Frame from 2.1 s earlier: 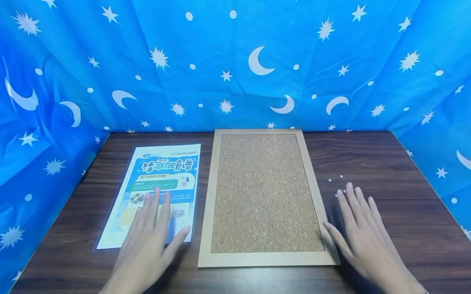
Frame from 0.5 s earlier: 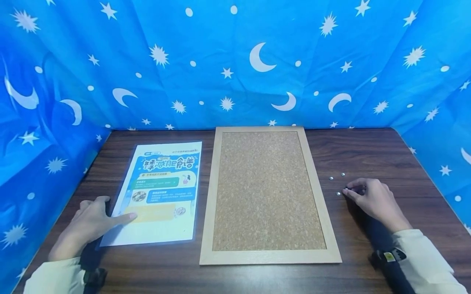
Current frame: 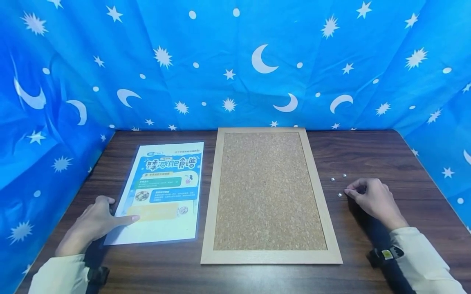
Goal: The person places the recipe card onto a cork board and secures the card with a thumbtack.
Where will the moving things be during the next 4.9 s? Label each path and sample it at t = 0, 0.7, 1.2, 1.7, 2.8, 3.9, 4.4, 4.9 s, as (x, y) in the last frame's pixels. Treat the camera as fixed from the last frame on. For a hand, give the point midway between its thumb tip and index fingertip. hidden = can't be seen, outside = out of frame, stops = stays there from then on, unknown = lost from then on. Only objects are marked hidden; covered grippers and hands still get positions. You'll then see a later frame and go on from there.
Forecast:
laminated recipe card: (162, 188) (164, 190) (158, 190) (152, 172) (249, 175) (268, 186) stops
silver thumbtack: (347, 190) (349, 191) (352, 188) (350, 181) (320, 171) (270, 154) (242, 149) (236, 147)
left hand: (114, 208) (114, 211) (101, 201) (93, 191) (198, 186) (220, 204) stops
right hand: (333, 190) (337, 190) (339, 186) (338, 180) (309, 171) (260, 156) (234, 149) (227, 147)

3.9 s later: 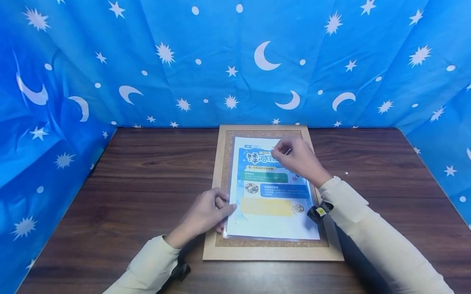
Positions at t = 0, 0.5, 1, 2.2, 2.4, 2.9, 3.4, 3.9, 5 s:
silver thumbtack: (273, 152) (245, 146) (239, 145) stops
right hand: (262, 153) (236, 146) (229, 144) (230, 145) (230, 145) (231, 145) (230, 145) (230, 147) (313, 165)

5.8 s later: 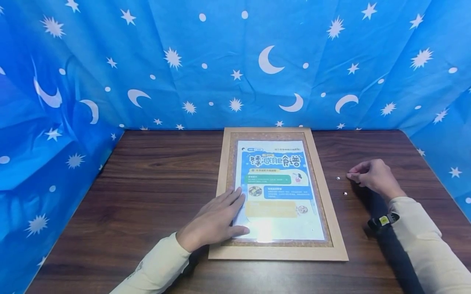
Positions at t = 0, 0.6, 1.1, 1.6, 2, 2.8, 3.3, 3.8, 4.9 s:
silver thumbtack: (348, 175) (346, 171) (331, 169) (319, 163) (311, 155) (302, 148) (299, 148) stops
right hand: (336, 174) (334, 171) (319, 168) (308, 163) (300, 157) (291, 146) (289, 145) stops

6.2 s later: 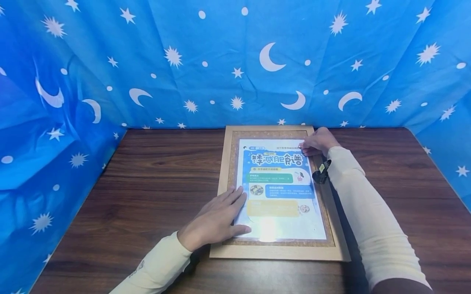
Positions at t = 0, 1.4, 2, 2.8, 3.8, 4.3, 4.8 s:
silver thumbtack: hidden (341, 177) (339, 176) (319, 172) (252, 211) (243, 216) (243, 222)
right hand: (291, 145) (298, 153) (327, 177) (307, 174) (244, 213) (234, 215) (234, 221)

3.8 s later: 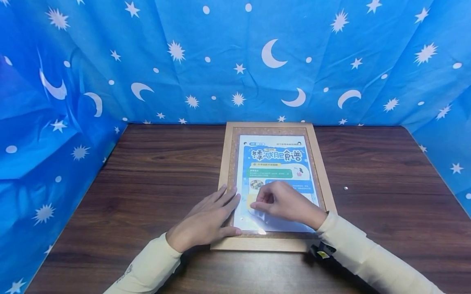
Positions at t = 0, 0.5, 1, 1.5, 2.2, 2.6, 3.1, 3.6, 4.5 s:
silver thumbtack: (252, 205) (244, 209) (243, 216) stops
silver thumbtack: (346, 189) (346, 189) (346, 189) (346, 189) (346, 189) (346, 189) (346, 189) (346, 189) (331, 197)
right hand: (245, 207) (235, 209) (235, 215) (234, 217) (236, 216) (247, 212) (315, 186) (333, 189) (320, 196)

